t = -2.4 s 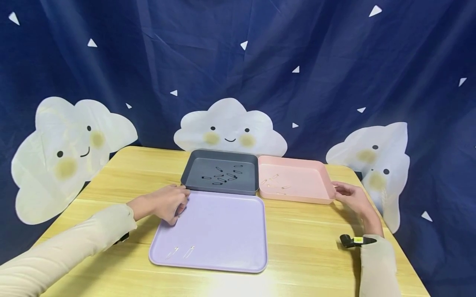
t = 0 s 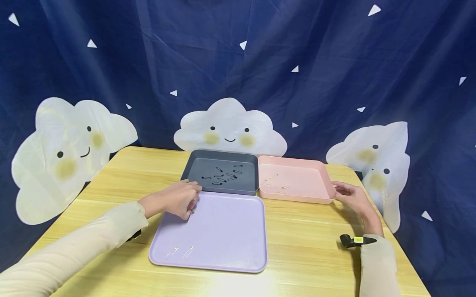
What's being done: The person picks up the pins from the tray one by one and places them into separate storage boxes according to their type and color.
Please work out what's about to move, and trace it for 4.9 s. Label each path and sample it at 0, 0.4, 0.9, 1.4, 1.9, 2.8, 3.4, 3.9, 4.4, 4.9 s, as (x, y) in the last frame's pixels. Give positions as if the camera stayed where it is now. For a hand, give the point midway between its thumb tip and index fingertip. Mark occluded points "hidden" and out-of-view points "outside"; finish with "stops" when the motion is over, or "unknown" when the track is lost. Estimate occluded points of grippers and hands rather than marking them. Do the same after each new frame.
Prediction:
gold safety pin: (191, 212) (206, 207) (228, 193) (255, 173) (273, 165) hidden hidden hidden hidden (283, 183)
left hand: (185, 212) (200, 205) (222, 191) (248, 173) (269, 165) (287, 169) (286, 170) (287, 172) (285, 172) (281, 171)

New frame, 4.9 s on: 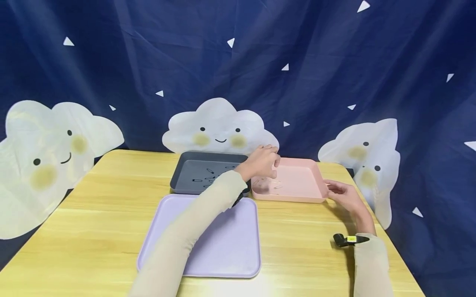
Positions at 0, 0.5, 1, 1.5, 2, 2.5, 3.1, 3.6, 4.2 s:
left hand: (273, 171) (253, 176) (219, 195) (186, 227) (179, 250) (189, 259) (196, 248) (200, 246) (207, 238)

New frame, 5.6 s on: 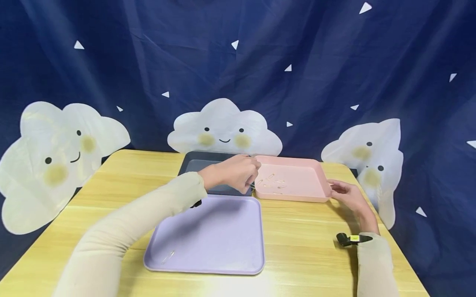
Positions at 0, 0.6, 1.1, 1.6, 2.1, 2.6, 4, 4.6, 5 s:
gold safety pin: (252, 189) (268, 169) hidden hidden hidden hidden (294, 192) stops
left hand: (244, 186) (263, 166) (283, 165) (292, 176) (294, 181) (295, 183) (284, 176) (260, 180) (236, 197)

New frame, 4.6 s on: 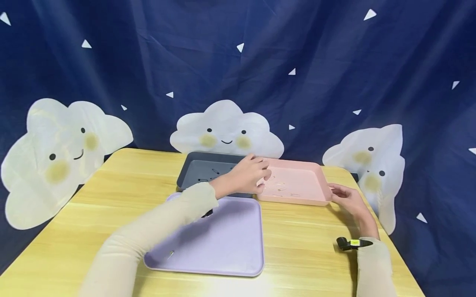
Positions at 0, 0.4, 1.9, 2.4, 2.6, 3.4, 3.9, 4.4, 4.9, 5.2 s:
left hand: (262, 182) (237, 198) (170, 254) (173, 257) (173, 257) (179, 232) (182, 227) (185, 224) (190, 222) (193, 221)

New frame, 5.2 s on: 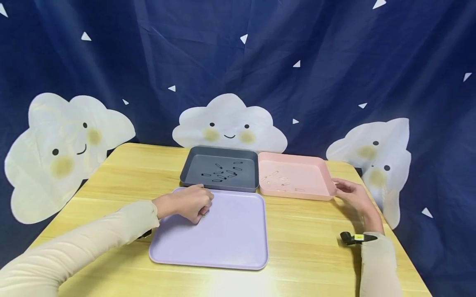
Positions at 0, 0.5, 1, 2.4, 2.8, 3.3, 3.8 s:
gold safety pin: hidden (210, 213) (219, 202) (284, 165) hidden hidden hidden
left hand: (197, 217) (203, 213) (212, 202) (278, 165) (293, 165) (297, 168) (300, 171)

